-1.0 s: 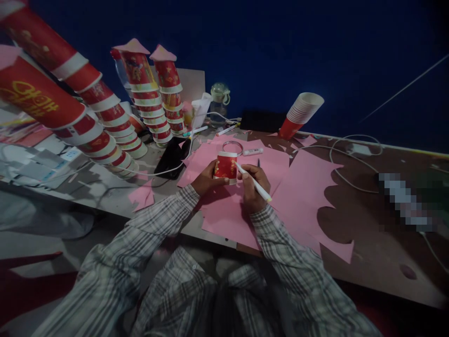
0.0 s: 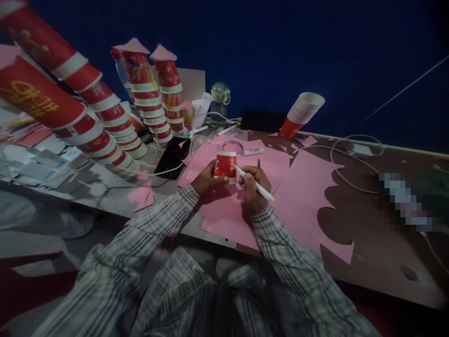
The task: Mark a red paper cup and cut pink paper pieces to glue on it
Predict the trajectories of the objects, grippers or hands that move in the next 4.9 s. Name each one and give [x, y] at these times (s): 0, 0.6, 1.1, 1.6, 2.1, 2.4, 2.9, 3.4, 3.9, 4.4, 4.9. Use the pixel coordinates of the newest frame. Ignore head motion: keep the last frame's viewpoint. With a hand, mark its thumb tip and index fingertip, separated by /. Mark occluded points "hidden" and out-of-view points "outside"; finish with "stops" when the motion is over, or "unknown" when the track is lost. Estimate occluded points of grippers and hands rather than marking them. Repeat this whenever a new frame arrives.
white marker pen: [255, 184] [254, 181] [257, 178] [255, 179] [248, 180] [247, 180] [246, 181] [248, 192] stops
left hand: [231, 178]/[226, 164] [230, 177]/[226, 164] [228, 175]/[227, 161] [225, 170]/[224, 159] [216, 158]/[227, 159] [216, 157]/[225, 150] [218, 162]/[229, 161] [220, 163]/[219, 161] [216, 164]/[219, 160] [218, 164]/[220, 162] [219, 166]/[220, 163]
right hand: [246, 173]/[239, 170] [244, 172]/[242, 166] [248, 169]/[249, 158] [244, 172]/[247, 161] [236, 176]/[241, 160] [235, 176]/[239, 161] [237, 177]/[240, 161] [237, 180]/[228, 177] stops

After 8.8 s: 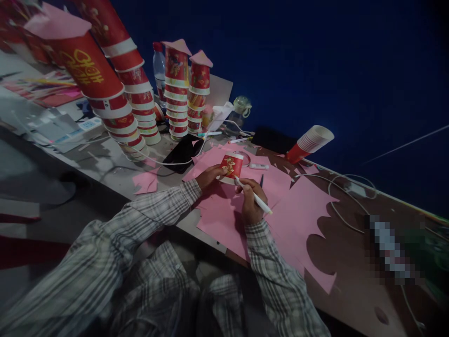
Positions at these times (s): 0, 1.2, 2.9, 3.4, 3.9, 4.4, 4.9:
right hand: [247, 185]/[239, 181] [244, 187]/[236, 184] [254, 181]/[251, 172] [249, 183]/[249, 172] [257, 185]/[247, 177] [251, 186]/[243, 183] [254, 185]/[246, 182]

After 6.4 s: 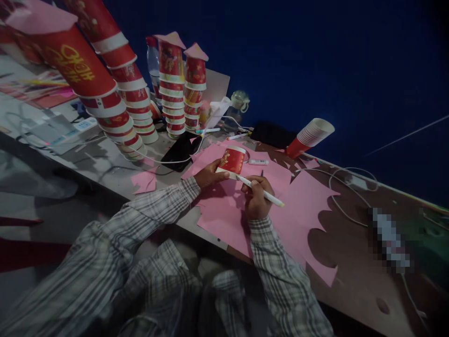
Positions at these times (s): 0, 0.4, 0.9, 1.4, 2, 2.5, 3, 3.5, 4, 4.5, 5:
white marker pen: [260, 190] [258, 191] [258, 192] [262, 190] [262, 190] [265, 187] [264, 184] [264, 180] [263, 182] [263, 184] [269, 186]
left hand: [231, 175]/[232, 164] [231, 174]/[232, 164] [230, 174]/[231, 164] [230, 173]/[232, 165] [230, 173]/[232, 164] [228, 169]/[232, 161] [225, 167]/[230, 157] [227, 167]/[231, 160] [228, 168]/[233, 162] [232, 172]/[233, 165] [232, 176]/[233, 164]
right hand: [254, 180]/[246, 180] [251, 180]/[244, 181] [250, 181]/[243, 181] [255, 179]/[248, 179] [253, 181]/[247, 181] [263, 176]/[254, 178] [263, 173]/[257, 172] [265, 171]/[259, 167] [260, 173]/[254, 168] [260, 175]/[251, 170] [269, 174]/[262, 165]

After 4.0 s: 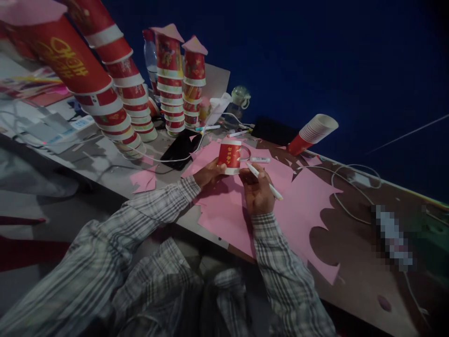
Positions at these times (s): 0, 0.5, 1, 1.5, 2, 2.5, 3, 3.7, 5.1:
red paper cup: [229, 156] [229, 156] [231, 161] [237, 168] [247, 171] [239, 173] stops
white marker pen: [264, 181] [265, 183] [272, 184] [264, 185] [266, 182] [252, 184] [271, 187] [251, 187] [270, 182]
blue marker cap: hidden hidden hidden hidden [219, 166] [219, 163] [219, 160] [223, 169] [250, 158]
left hand: [228, 167]/[233, 160] [232, 171]/[233, 163] [233, 175]/[234, 163] [238, 188]/[235, 165] [230, 167]/[229, 159] [218, 159]/[221, 157] [221, 155]/[218, 157] [225, 160]/[224, 168] [225, 158]/[228, 165]
right hand: [261, 172]/[255, 166] [261, 174]/[252, 169] [270, 172]/[263, 163] [248, 176]/[262, 163] [248, 173]/[266, 162] [237, 177]/[253, 161] [268, 177]/[262, 174] [245, 183]/[238, 177] [261, 176]/[258, 167]

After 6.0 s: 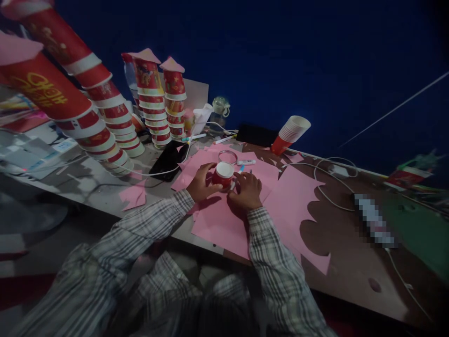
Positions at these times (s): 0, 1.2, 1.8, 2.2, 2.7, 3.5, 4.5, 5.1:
white glue stick: [247, 162] [247, 162] [247, 162] [247, 162] [243, 166] [240, 163] [247, 172] [246, 173]
right hand: [230, 190]/[233, 174] [246, 176]/[248, 169] [245, 171]/[246, 164] [240, 168]/[246, 155] [246, 170]/[245, 164] [244, 168]/[243, 164] [256, 165]/[250, 172] [248, 167]/[246, 174]

